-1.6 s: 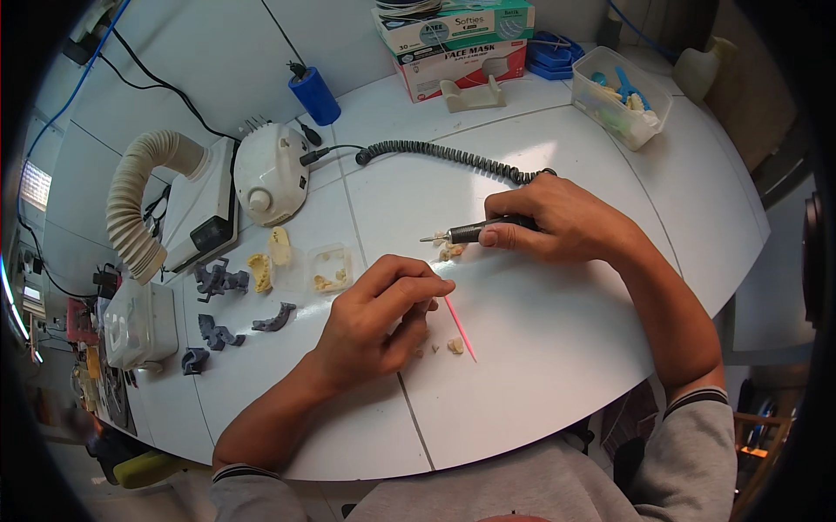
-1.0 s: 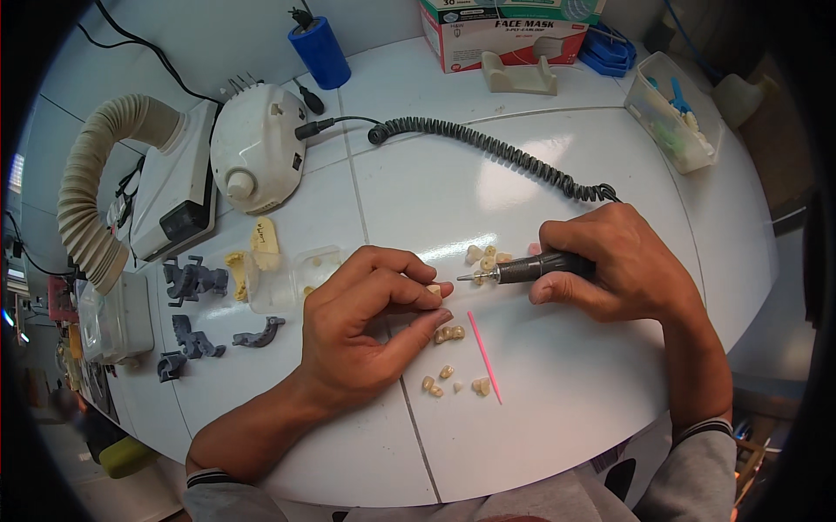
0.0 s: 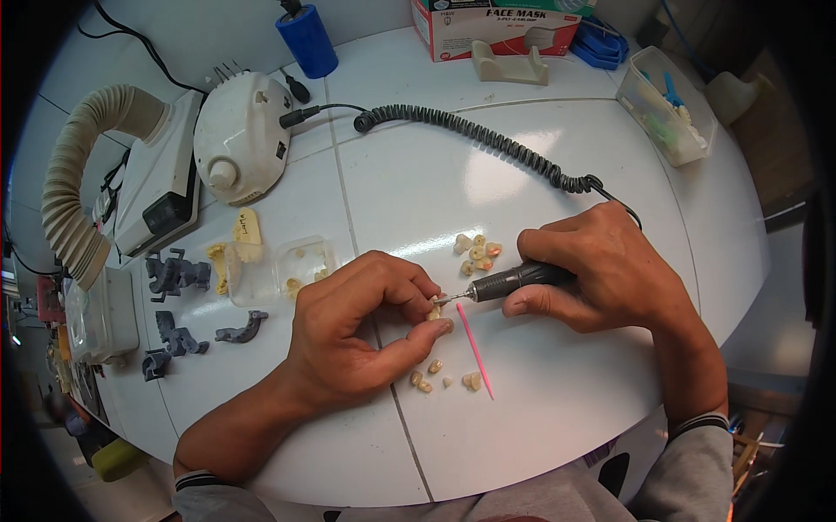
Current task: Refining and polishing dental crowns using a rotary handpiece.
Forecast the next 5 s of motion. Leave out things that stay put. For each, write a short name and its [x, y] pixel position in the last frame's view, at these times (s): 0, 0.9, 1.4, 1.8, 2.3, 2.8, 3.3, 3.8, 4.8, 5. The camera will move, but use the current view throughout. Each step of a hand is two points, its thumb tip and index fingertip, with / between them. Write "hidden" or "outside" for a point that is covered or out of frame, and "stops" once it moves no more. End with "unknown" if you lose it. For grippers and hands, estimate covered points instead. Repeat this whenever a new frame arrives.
black rotary handpiece: [516, 278] [515, 276] [510, 275] [496, 256] [489, 253] [490, 256] [511, 269] [504, 291] stops
small ivory dental crown bridge: [434, 309] [434, 308] [425, 305] hidden hidden hidden hidden [412, 314] [418, 323] [417, 325]
left hand: [434, 327]/[413, 316] [438, 324]/[423, 286] [419, 325]/[416, 289] [336, 236]/[355, 219] [265, 144]/[209, 113] [256, 131]/[205, 109] [385, 304]/[403, 266] [400, 320]/[408, 299] [412, 335]/[416, 302] [408, 336]/[420, 300]
right hand: [504, 314]/[552, 275] [503, 309]/[546, 274] [497, 304]/[543, 271] [488, 292]/[526, 265] [482, 298]/[505, 255] [483, 297]/[517, 262] [501, 307]/[546, 273] [495, 324]/[546, 283] [498, 324]/[528, 272] [498, 324]/[530, 274]

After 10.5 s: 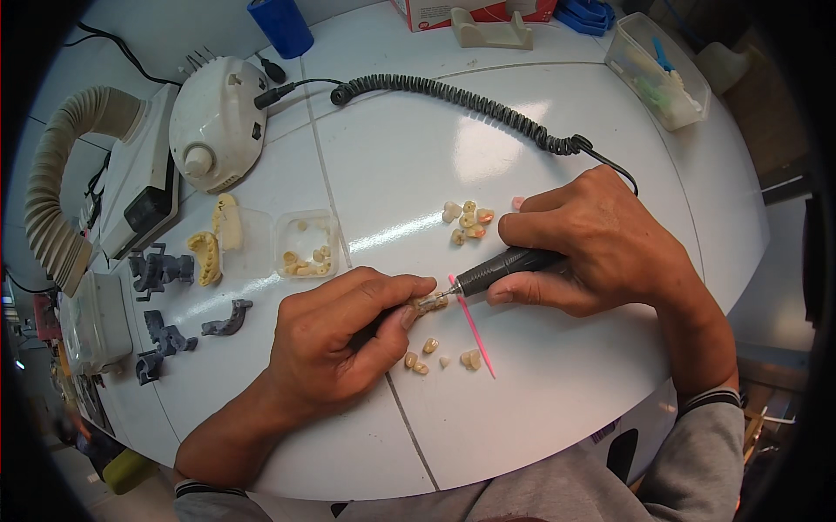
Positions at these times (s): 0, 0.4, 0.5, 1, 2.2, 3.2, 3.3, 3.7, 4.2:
left hand: [395, 308]/[422, 282] [393, 309]/[421, 283] [395, 309]/[423, 283] [397, 312]/[422, 284] [403, 317]/[420, 283] [411, 318]/[427, 284] [407, 316]/[428, 284] stops

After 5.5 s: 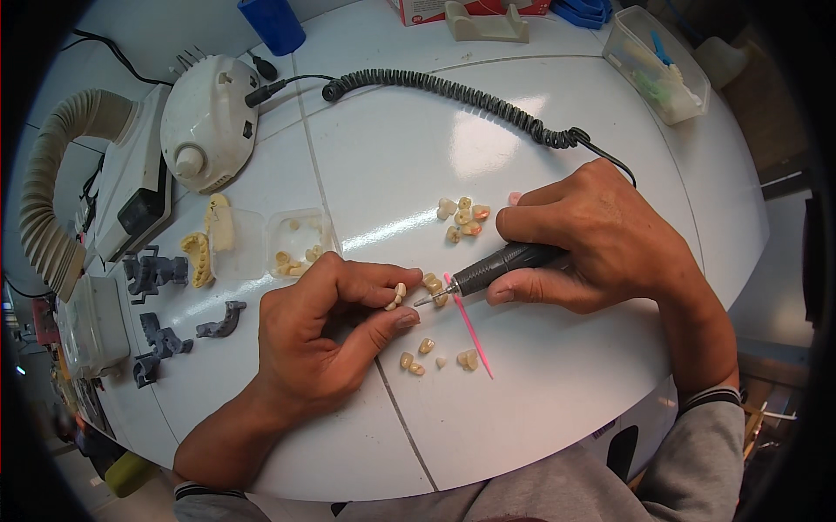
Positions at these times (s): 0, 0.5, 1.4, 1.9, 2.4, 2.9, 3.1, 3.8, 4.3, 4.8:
small ivory dental crown bridge: [396, 296] [402, 312] [412, 315] [411, 312] stops
left hand: [402, 314]/[379, 300] [404, 329]/[394, 295] [413, 332]/[409, 294] [407, 324]/[405, 305] [408, 328]/[394, 307] [403, 328]/[388, 311] [397, 322]/[404, 293] [398, 323]/[420, 289] [404, 325]/[415, 292] [401, 320]/[406, 292]

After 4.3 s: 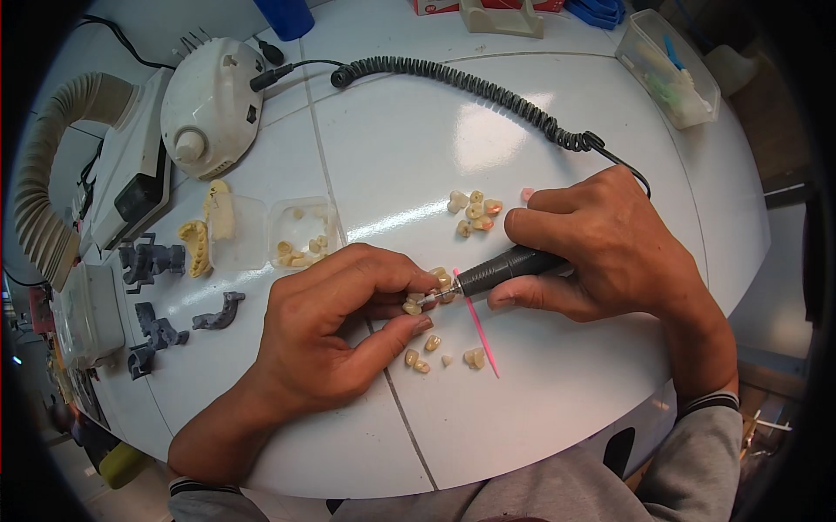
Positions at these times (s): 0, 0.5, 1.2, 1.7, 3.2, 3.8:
left hand: [410, 320]/[423, 286] [407, 315]/[413, 286] [412, 316]/[415, 286] [415, 318]/[416, 286] [420, 322]/[414, 265] [419, 321]/[415, 258]
right hand: [498, 305]/[538, 244] [498, 301]/[539, 242] [499, 302]/[538, 241] [497, 300]/[538, 242] [498, 300]/[538, 242] [493, 299]/[522, 232]

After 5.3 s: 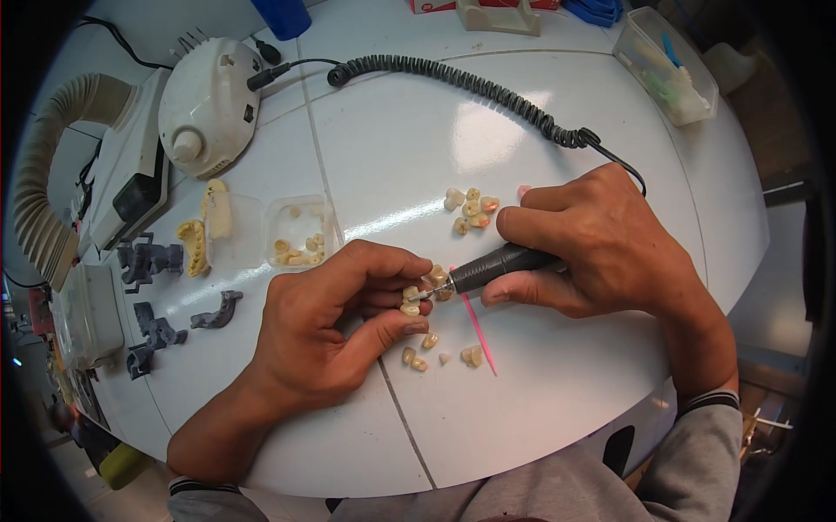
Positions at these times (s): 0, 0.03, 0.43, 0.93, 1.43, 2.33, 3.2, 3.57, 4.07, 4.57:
left hand: [408, 315]/[415, 269] [409, 315]/[414, 269] [411, 313]/[414, 269] [412, 315]/[411, 279] [405, 309]/[404, 284] [408, 313]/[405, 285] [412, 314]/[397, 278] [412, 316]/[402, 279] stops

